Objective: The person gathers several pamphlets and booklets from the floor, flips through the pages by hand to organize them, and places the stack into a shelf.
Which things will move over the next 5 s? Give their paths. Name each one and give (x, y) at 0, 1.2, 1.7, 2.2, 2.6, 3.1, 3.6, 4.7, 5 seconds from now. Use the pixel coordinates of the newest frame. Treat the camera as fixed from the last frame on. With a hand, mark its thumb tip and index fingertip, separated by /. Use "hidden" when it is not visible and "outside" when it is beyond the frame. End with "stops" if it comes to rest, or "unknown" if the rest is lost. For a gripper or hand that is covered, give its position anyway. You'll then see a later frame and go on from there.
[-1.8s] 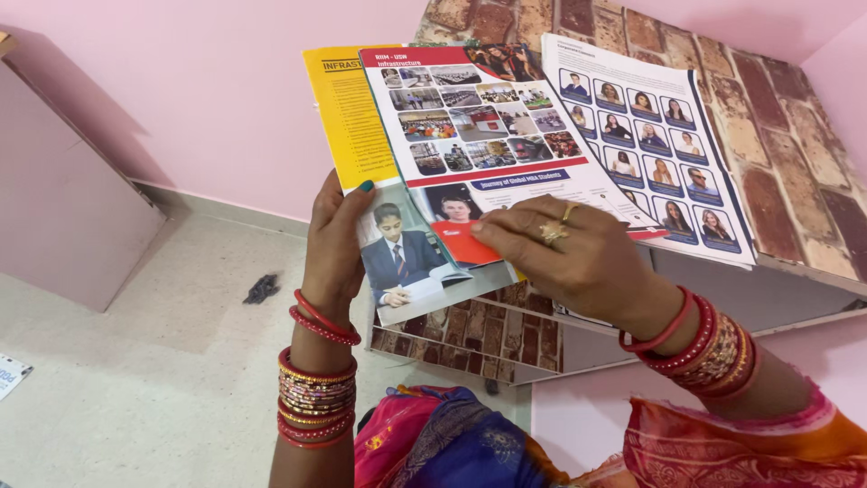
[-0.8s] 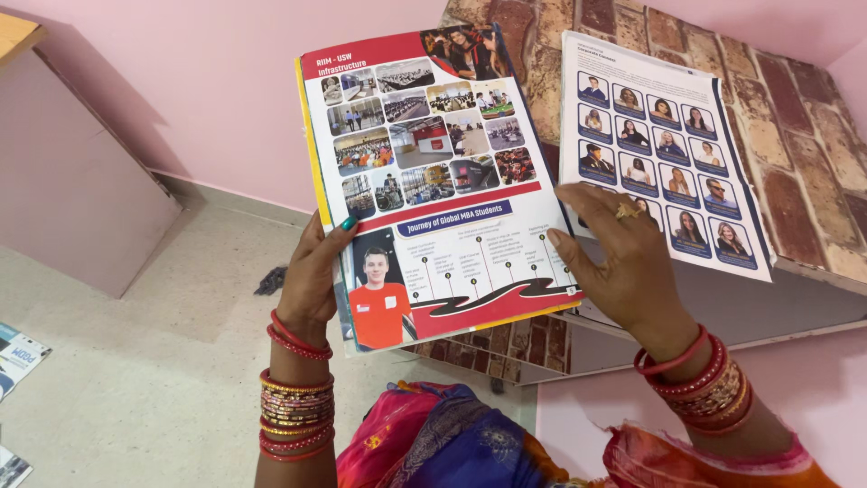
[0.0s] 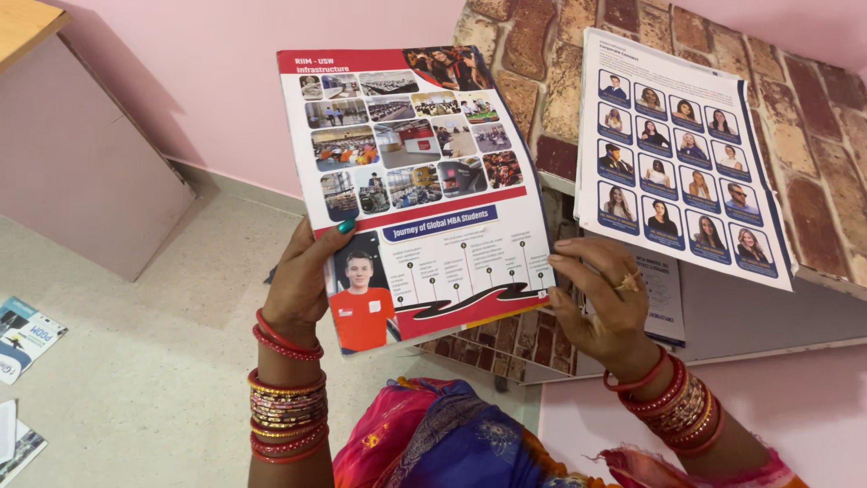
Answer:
red and yellow brochure bundle: (417, 192) (436, 328) (505, 301) (565, 308) (562, 320) (558, 313) (550, 316) (560, 295) (560, 295)
white pamphlet with sixteen blue-framed portraits: (675, 156) (675, 156) (675, 156) (675, 156) (675, 156) (675, 156) (675, 156) (675, 156) (571, 180)
left hand: (343, 229)/(354, 202) (404, 366)/(406, 355) (470, 300)/(468, 291) (523, 309)/(522, 294) (519, 320)/(519, 313) (520, 327)/(518, 315) (521, 327)/(518, 311) (496, 220)/(498, 220) (514, 231)/(511, 231)
right hand: (546, 292)/(553, 258) (484, 337)/(480, 327) (549, 327)/(548, 310) (601, 315)/(601, 307) (598, 306)/(602, 300) (563, 317)/(575, 302) (556, 329)/(569, 306) (600, 262)/(603, 239) (570, 266)/(576, 238)

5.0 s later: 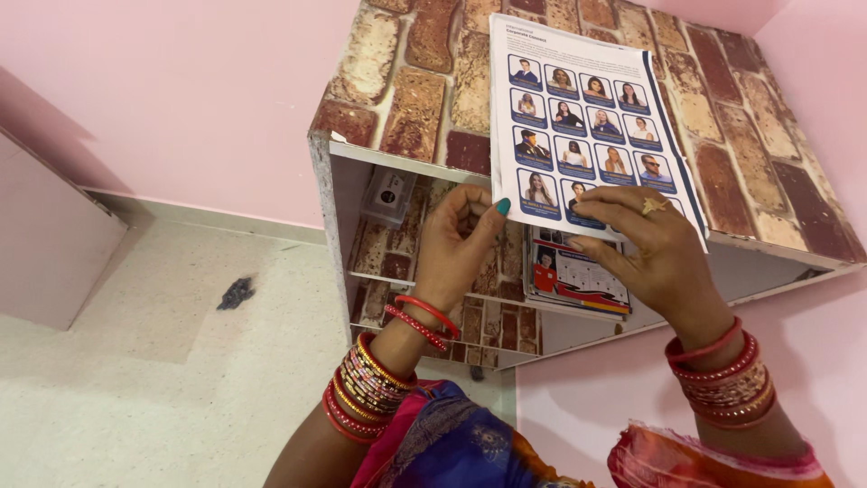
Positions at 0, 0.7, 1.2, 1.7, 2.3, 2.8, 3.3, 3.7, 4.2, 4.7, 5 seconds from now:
white pamphlet with sixteen blue-framed portraits: (585, 129) (509, 167) (331, 147) (280, 165) (301, 174) (350, 191) (392, 290) (387, 338) (222, 136) (151, 141) (193, 230)
white professor profile pamphlet: hidden (544, 149) (544, 149) (544, 149) (610, 144) (669, 94) (393, 172) (382, 189) (376, 231) (322, 245) (337, 271)
left hand: (502, 209)/(497, 210) (437, 189)/(471, 191) (266, 197)/(289, 179) (201, 211)/(220, 182) (220, 215)/(243, 191) (265, 221)/(280, 208) (324, 211)/(342, 205) (333, 211)/(349, 195) (284, 240)/(314, 219) (258, 286)/(270, 264) (304, 327)/(309, 305)
right hand: (576, 246)/(581, 210) (579, 264)/(577, 262) (569, 235)/(569, 207) (521, 231)/(526, 196) (658, 104)/(647, 119) (751, 53)/(741, 56) (400, 276)/(369, 264) (378, 325)/(350, 309) (495, 219)/(502, 174) (450, 284)/(442, 248) (427, 311)/(420, 302)

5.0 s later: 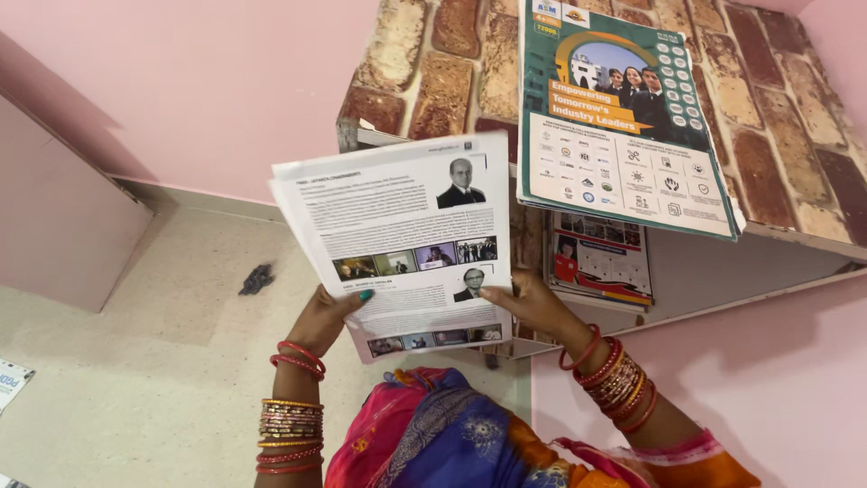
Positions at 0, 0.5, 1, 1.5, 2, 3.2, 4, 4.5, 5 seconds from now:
white professor profile pamphlet: (406, 244) (471, 292) (571, 260) (603, 272) (607, 280) (623, 269) (667, 227) stops
green Industry Leaders brochure: (616, 115) (616, 115) (616, 115) (616, 115) (616, 115) (616, 115) (616, 115) (616, 115) (680, 83)
left hand: (366, 298)/(372, 279) (431, 314)/(430, 303) (510, 277)/(506, 262) (551, 277)/(535, 253) (562, 274)/(550, 266) (572, 286)/(570, 254) (580, 181)/(583, 153) (585, 174)/(580, 144) (585, 187)/(593, 167)
right hand: (485, 293)/(477, 285) (521, 312)/(514, 307) (604, 303)/(601, 288) (640, 290)/(640, 285) (643, 281)/(651, 270) (611, 310)/(613, 292) (618, 189)/(618, 152) (609, 181)/(610, 156) (709, 146)/(697, 139)

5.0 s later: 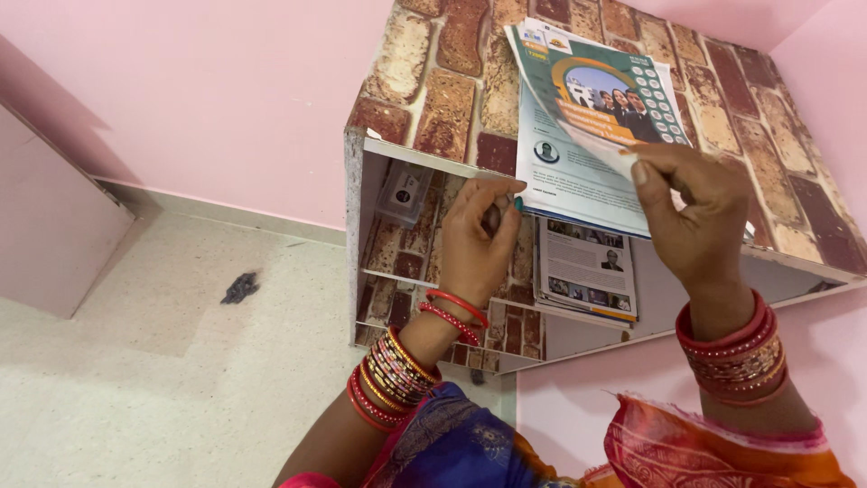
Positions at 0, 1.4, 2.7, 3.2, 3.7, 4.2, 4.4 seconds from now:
green Industry Leaders brochure: (603, 102) (610, 141) (412, 203) (381, 204) (408, 247) (388, 370) (332, 365)
white Our Inspiration pamphlet: hidden hidden (588, 158) (584, 138) (470, 154) (417, 200) (395, 199)
left hand: (513, 212)/(520, 190) (542, 209)/(539, 220) (318, 212)/(345, 201) (274, 213)/(297, 208) (323, 218)/(343, 216) (320, 217)/(338, 197) (311, 216)/(328, 198)
right hand: (633, 170)/(621, 162) (551, 230)/(548, 209) (581, 285)/(577, 261) (648, 220)/(643, 209) (530, 249)/(526, 236) (439, 334)/(420, 308) (449, 336)/(436, 296)

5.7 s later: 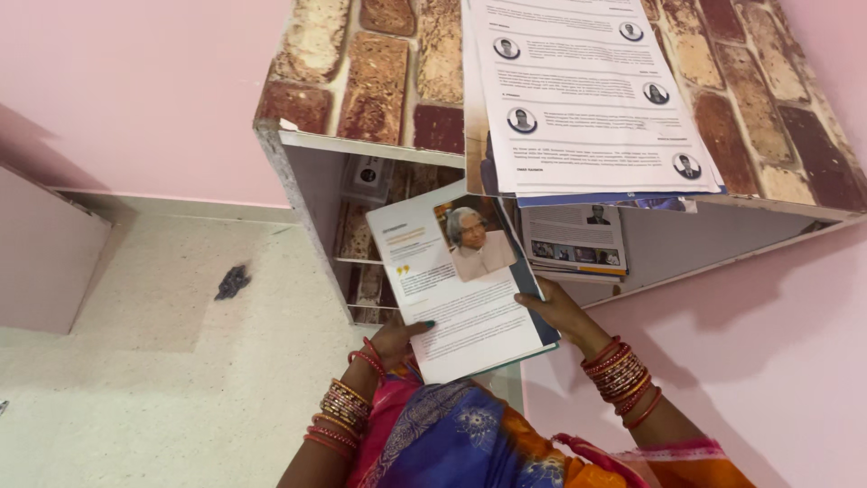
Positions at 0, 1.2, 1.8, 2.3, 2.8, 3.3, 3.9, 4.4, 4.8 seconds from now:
white Our Inspiration pamphlet: (458, 278) (571, 277) (572, 267) (560, 246) stops
blue-edged testimonials and societies booklet: (589, 75) (589, 75) (589, 75) (589, 75) (589, 75) (589, 75) (596, 59) (643, 48) (540, 108)
left hand: (431, 323)/(427, 307) (517, 284)/(512, 284) (517, 282)/(513, 281) (530, 274)/(530, 256) (501, 218)/(500, 215) (529, 201)/(531, 212) (477, 184)/(473, 186) (473, 177)/(478, 167) (480, 177)/(483, 163)
right hand: (516, 296)/(511, 282) (602, 270)/(613, 265) (578, 283)/(589, 262) (567, 311)/(566, 297) (578, 230)/(572, 207) (527, 190)/(530, 149) (665, 68)/(657, 79) (766, 28)/(747, 31) (730, 58)/(718, 42)

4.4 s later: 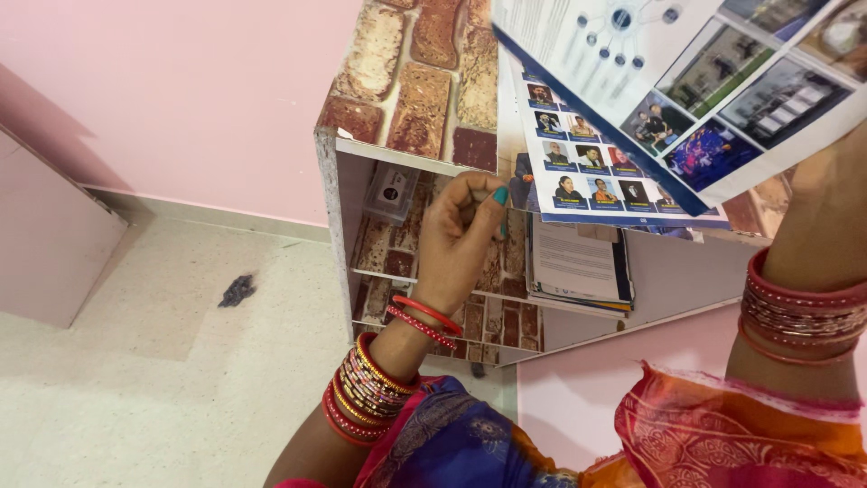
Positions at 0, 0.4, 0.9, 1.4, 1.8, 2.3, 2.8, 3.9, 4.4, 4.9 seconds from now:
blue-edged testimonials and societies booklet: (677, 75) (578, 131) (522, 177) (428, 196) (422, 208) (436, 216) (453, 225) (320, 419) (347, 421) hidden
Largest Corporate Connect portrait sheet: (583, 163) (583, 163) (583, 163) (583, 163) (583, 163) (640, 136) (543, 120) (378, 235) (409, 236) (432, 288)
white Lexicon sheet with group photo: hidden hidden hidden hidden hidden hidden (623, 116) (623, 116) (585, 109) (514, 191)
left hand: (501, 199)/(505, 189) (507, 200)/(509, 185) (473, 209)/(476, 190) (359, 221)/(369, 202) (341, 227)/(356, 207) (357, 230)/(372, 212) (382, 227)/(397, 210) (292, 237)/(308, 219) (328, 240)/(347, 225) (400, 219)/(420, 212)
right hand: (799, 59)/(778, 61) (762, 87)/(748, 71) (665, 197)/(683, 144) (643, 222)/(647, 184) (609, 239)/(609, 198) (589, 210)/(591, 193) (582, 211)/(575, 195) (559, 242)/(558, 195) (603, 185)/(596, 167) (543, 289)/(530, 274)

